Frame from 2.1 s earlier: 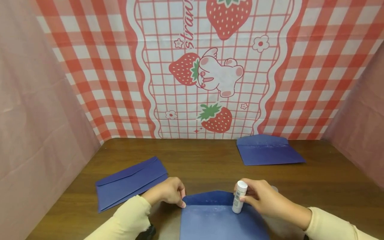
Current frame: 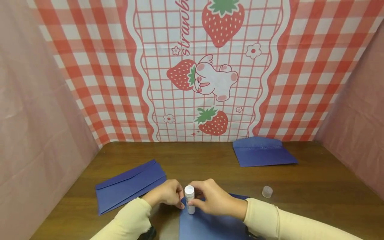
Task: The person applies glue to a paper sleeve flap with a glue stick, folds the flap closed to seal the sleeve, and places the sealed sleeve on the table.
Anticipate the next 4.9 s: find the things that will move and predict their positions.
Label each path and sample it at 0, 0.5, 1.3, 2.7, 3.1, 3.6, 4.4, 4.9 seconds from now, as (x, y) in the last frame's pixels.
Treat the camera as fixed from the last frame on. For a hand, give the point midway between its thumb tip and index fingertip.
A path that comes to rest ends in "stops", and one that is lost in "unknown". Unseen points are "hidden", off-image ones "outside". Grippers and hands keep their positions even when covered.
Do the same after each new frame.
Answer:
white glue stick: (190, 200) (194, 199) (213, 198) (250, 194) (245, 176) (237, 168) (230, 201) (230, 200)
blue paper envelope: (217, 222) (218, 222) (220, 221) (220, 218) (211, 209) (211, 211) (211, 218) (210, 217)
left hand: (185, 205) (185, 204) (186, 205) (185, 200) (180, 190) (189, 186) (189, 201) (202, 199)
right hand: (190, 198) (194, 196) (214, 196) (249, 190) (246, 170) (239, 162) (228, 194) (226, 195)

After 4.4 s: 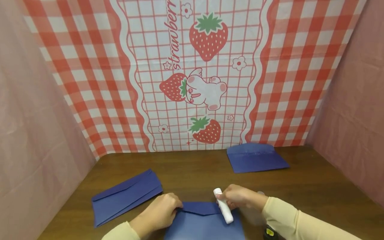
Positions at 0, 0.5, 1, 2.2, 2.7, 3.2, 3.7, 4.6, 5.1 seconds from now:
white glue stick: (223, 206) (223, 205) (214, 198) (223, 203) (223, 203) (207, 201) (207, 202) (220, 203) (222, 204)
left hand: (183, 207) (195, 205) (196, 207) (204, 204) (192, 203) (190, 204) (194, 201) (194, 206) (188, 207)
right hand: (220, 199) (219, 200) (212, 193) (221, 199) (221, 199) (207, 196) (205, 198) (217, 199) (220, 198)

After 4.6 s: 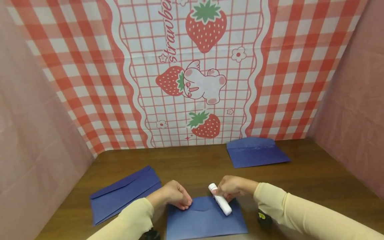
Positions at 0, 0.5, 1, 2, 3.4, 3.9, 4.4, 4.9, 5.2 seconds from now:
white glue stick: (220, 199) (222, 201) (227, 198) (240, 189) (242, 191) (239, 190) (238, 190) (240, 190) (241, 191)
blue paper envelope: (206, 217) (203, 218) (204, 218) (203, 215) (156, 191) (119, 191) (120, 191) (121, 191) (118, 195)
left hand: (193, 203) (187, 205) (188, 204) (184, 207) (140, 185) (106, 188) (103, 191) (108, 184) (147, 169)
right hand: (217, 196) (220, 195) (224, 194) (235, 181) stops

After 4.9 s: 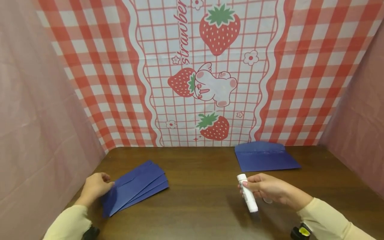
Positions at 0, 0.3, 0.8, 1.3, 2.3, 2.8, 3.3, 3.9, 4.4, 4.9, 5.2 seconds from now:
white glue stick: (248, 193) (249, 194) (257, 199) (265, 200) (261, 201) (260, 200) (258, 198) (239, 194) (222, 190) (197, 199) (189, 199)
blue paper envelope: (266, 157) (266, 157) (266, 157) (267, 158) (225, 179) (214, 192) (212, 205) (213, 205) (215, 220) (213, 224) (212, 225)
left hand: (119, 180) (156, 167) (230, 166) (251, 174) (205, 196) (188, 211) (187, 218) (186, 187) (187, 199) (185, 205) (185, 205)
right hand: (243, 186) (243, 186) (252, 190) (259, 191) (257, 191) (256, 191) (253, 189) (237, 186) (221, 182) (196, 195) (190, 196)

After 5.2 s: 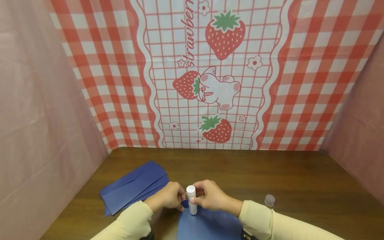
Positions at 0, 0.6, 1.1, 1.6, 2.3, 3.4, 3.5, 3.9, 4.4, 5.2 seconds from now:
white glue stick: (192, 200) (193, 199) (207, 199) (219, 200) (239, 200) (199, 196) (193, 198) (189, 199) (192, 199) (228, 201)
right hand: (193, 197) (194, 195) (207, 196) (218, 196) (238, 196) (199, 194) (194, 195) (189, 197) (193, 196) (227, 197)

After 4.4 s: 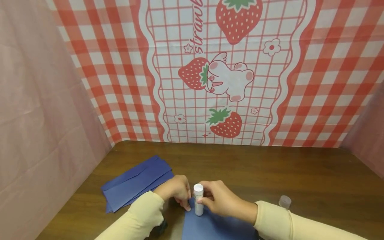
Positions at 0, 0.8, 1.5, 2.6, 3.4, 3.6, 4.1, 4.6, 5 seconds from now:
white glue stick: (199, 200) (238, 203) (257, 205) (202, 201) (240, 203) (248, 203) (254, 201) (213, 196) (195, 200)
right hand: (200, 196) (237, 198) (253, 197) (202, 197) (239, 197) (247, 198) (250, 196) (212, 193) (195, 197)

